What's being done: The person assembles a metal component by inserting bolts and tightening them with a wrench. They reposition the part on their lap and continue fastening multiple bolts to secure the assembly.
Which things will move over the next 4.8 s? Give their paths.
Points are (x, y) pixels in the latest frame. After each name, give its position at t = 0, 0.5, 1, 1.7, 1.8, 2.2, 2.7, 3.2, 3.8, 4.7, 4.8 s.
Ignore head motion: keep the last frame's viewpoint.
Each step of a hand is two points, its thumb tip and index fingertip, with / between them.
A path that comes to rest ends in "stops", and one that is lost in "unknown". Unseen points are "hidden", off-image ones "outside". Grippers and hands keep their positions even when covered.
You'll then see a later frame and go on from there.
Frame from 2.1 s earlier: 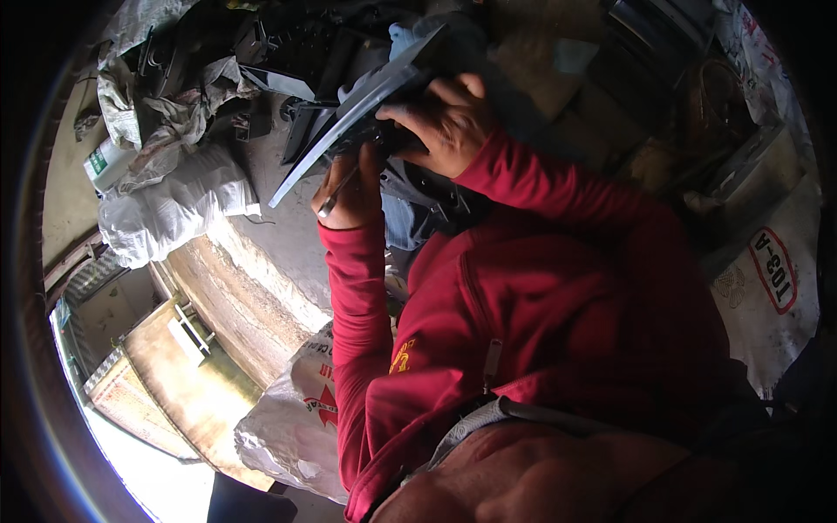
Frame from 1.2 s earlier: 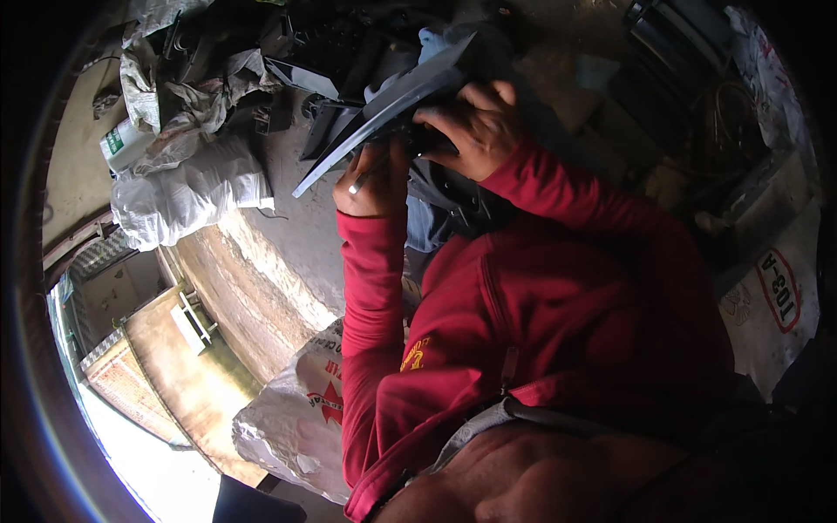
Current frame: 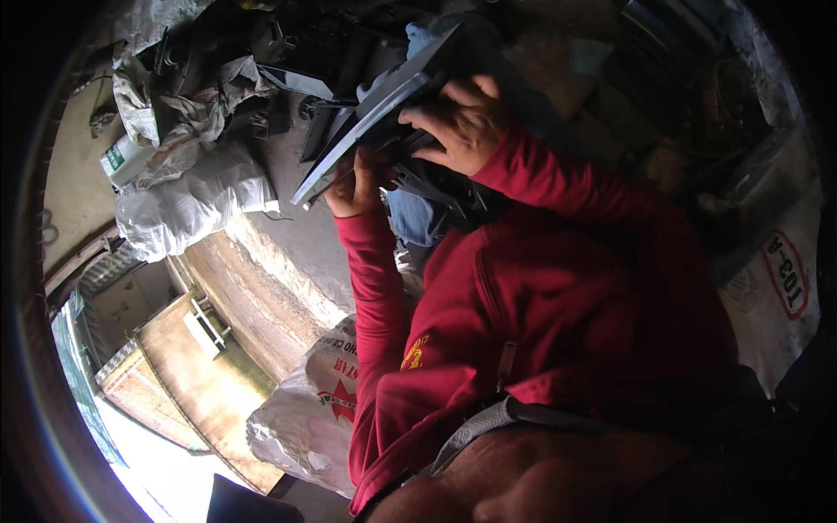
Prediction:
steel combination wrench: (330, 187) (378, 168) (323, 199) (324, 205) (325, 213) (413, 155) (350, 191) (355, 176) (329, 199) (340, 208) (342, 207)
left hand: (361, 149)/(372, 144) (394, 139)/(388, 136) (336, 162)/(359, 151) (342, 163)/(358, 155) (347, 172)/(362, 164) (408, 133)/(406, 131) (376, 146)/(381, 153) (381, 138)/(382, 124) (353, 159)/(367, 155) (365, 168)/(367, 156) (367, 168)/(368, 155)

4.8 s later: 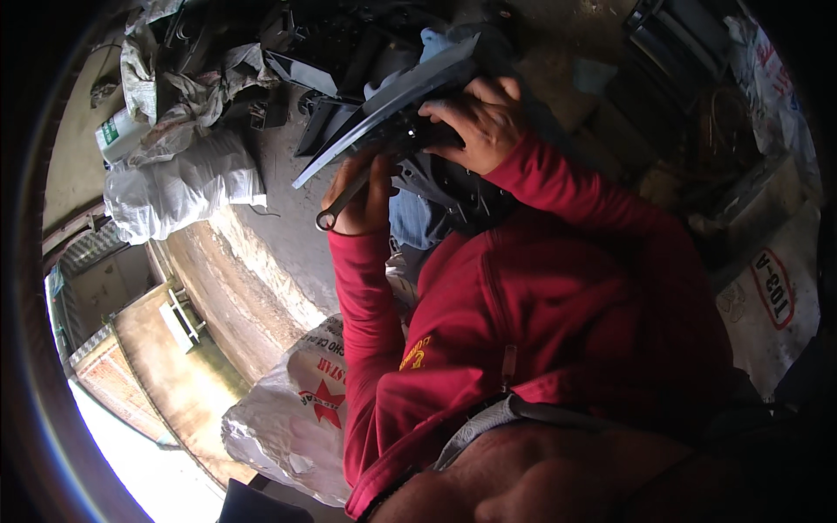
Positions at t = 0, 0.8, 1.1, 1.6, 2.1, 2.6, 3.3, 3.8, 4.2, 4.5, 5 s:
steel combination wrench: (348, 194) (380, 155) (333, 189) (432, 154) (358, 178) (341, 181) (357, 157) (464, 133) (355, 167) (463, 137) (363, 161)
left hand: (379, 157)/(380, 144) (415, 134)/(410, 116) (356, 156)/(376, 144) (428, 136)/(420, 120) (388, 145)/(389, 140) (366, 150)/(382, 140) (391, 136)/(401, 129) (437, 131)/(424, 124) (377, 144)/(390, 137) (437, 129)/(428, 133) (389, 138)/(393, 138)
right hand: (432, 146)/(426, 113) (436, 146)/(424, 107) (437, 144)/(427, 106) (440, 142)/(425, 107) (438, 144)/(426, 110) (438, 142)/(429, 109) (440, 140)/(430, 107) (442, 131)/(431, 101) (438, 137)/(433, 100) (442, 131)/(430, 99) (437, 138)/(436, 108)

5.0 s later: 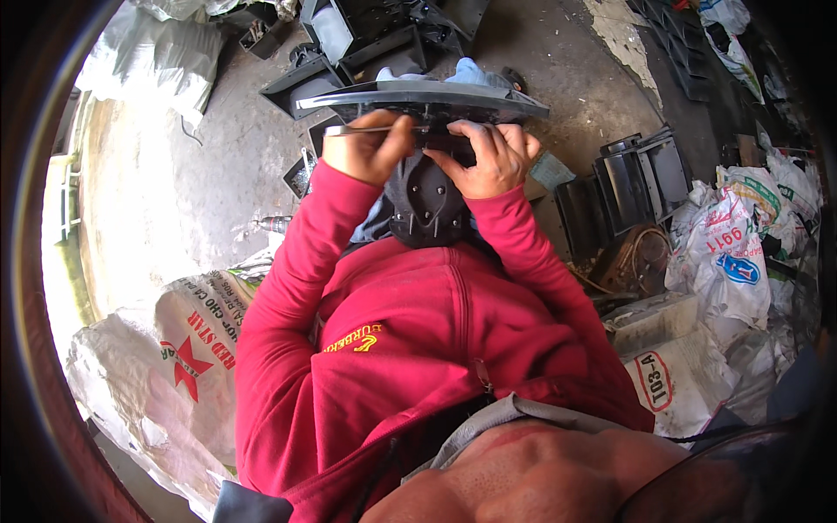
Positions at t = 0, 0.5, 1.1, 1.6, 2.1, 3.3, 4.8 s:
steel combination wrench: (366, 129) (381, 129) (402, 125) (428, 162) (357, 138) (430, 171) (363, 144)
left hand: (405, 125)/(404, 127) (416, 132)/(418, 134) (422, 134)/(412, 129) (436, 143)/(425, 139) (393, 128)/(404, 128) (431, 147)/(428, 135) (403, 130)/(405, 130)

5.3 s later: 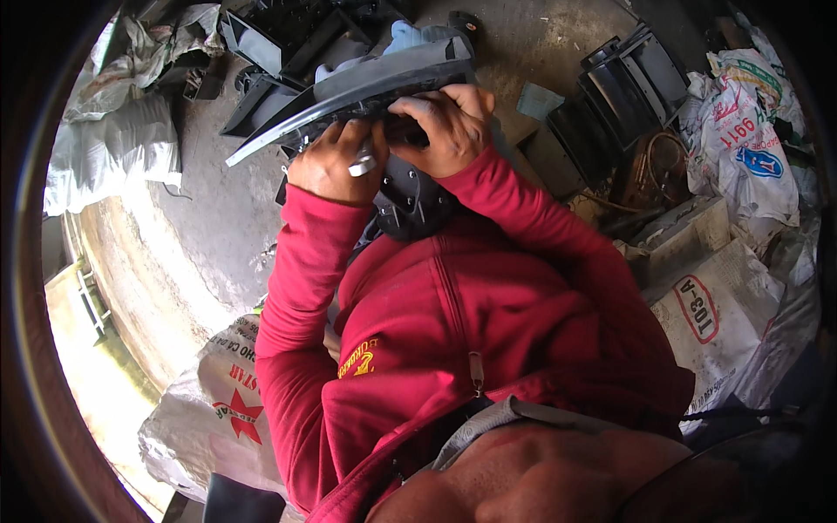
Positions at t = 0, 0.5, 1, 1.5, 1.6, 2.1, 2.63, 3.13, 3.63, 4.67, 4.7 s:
steel combination wrench: (364, 160) (303, 165) (416, 146) (308, 152) (310, 164) (354, 150) (366, 161) (304, 159) (408, 146) (306, 183) (310, 178)
left hand: (380, 131)/(373, 127) (331, 135)/(349, 132) (388, 130)/(380, 129) (334, 134)/(350, 132) (346, 136)/(351, 132) (373, 128)/(373, 124) (378, 128)/(368, 130) (337, 133)/(357, 127) (394, 129)/(379, 131) (342, 142)/(353, 129) (343, 141)/(355, 125)
right hand: (398, 137)/(398, 109) (389, 139)/(406, 112) (397, 135)/(410, 109) (394, 137)/(414, 117) (391, 138)/(412, 115) (398, 140)/(416, 119) (396, 130)/(414, 115) (390, 141)/(414, 127) (401, 126)/(417, 119) (383, 156)/(411, 140) (385, 153)/(413, 137)

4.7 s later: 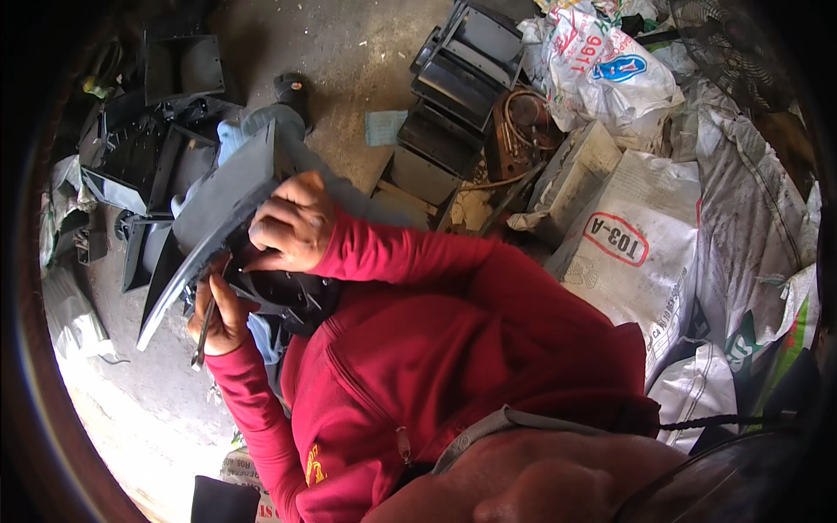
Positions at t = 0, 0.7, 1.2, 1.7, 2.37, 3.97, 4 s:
steel combination wrench: (205, 326) (211, 320) (169, 313) (191, 305) (208, 300) hidden hidden
dark hopper with bolted-on bracket: (233, 233) (261, 220) (281, 197) (212, 221) (191, 190) (158, 87) (158, 87)
left hand: (213, 279)/(218, 256) (219, 281)/(230, 264) (171, 305)/(182, 286) (205, 262)/(209, 259) (214, 286)/(218, 271) unknown
right hand: (255, 268)/(268, 245) (262, 252)/(271, 236) (256, 202)/(243, 151) (126, 353)/(122, 308) (87, 283)/(99, 240) (132, 244)/(121, 243) (141, 252)/(132, 250)

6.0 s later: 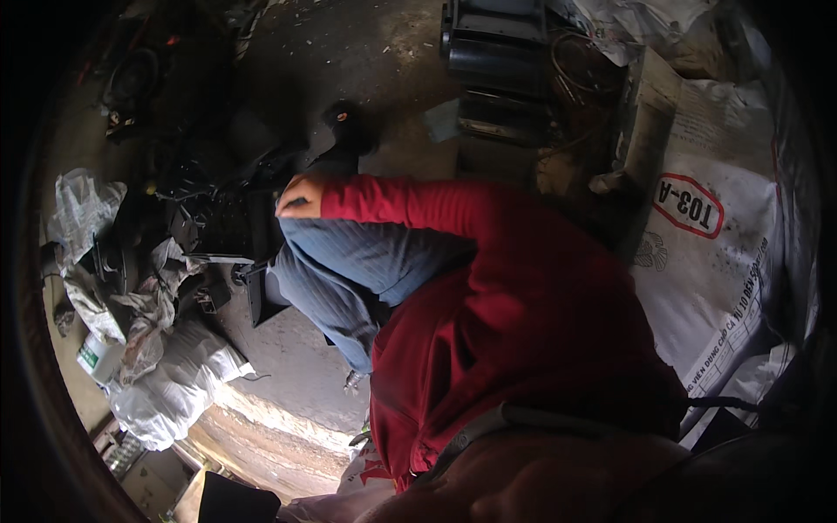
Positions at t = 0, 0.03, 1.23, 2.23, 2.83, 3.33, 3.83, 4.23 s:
black bracket with round flange: hidden hidden (236, 344) (311, 317) (299, 289) (261, 356) (294, 307) (277, 260)
dark metal hopper tray: (500, 13) (500, 13) outside outside outside (288, 188) (333, 230) (350, 291)
left hand: (370, 281)/(366, 280) (370, 280)/(366, 279) (229, 355)/(223, 368) (275, 339)/(259, 341) (279, 316)/(274, 313) (269, 380)/(268, 374) (292, 332)/(300, 319) (297, 292)/(312, 290)
right hand: (284, 224)/(278, 221) (301, 195)/(297, 191) (491, 41)/(497, 17) (469, 18)/(488, 9) outside (357, 108)/(344, 119) (370, 204)/(366, 179) (323, 274)/(286, 230)

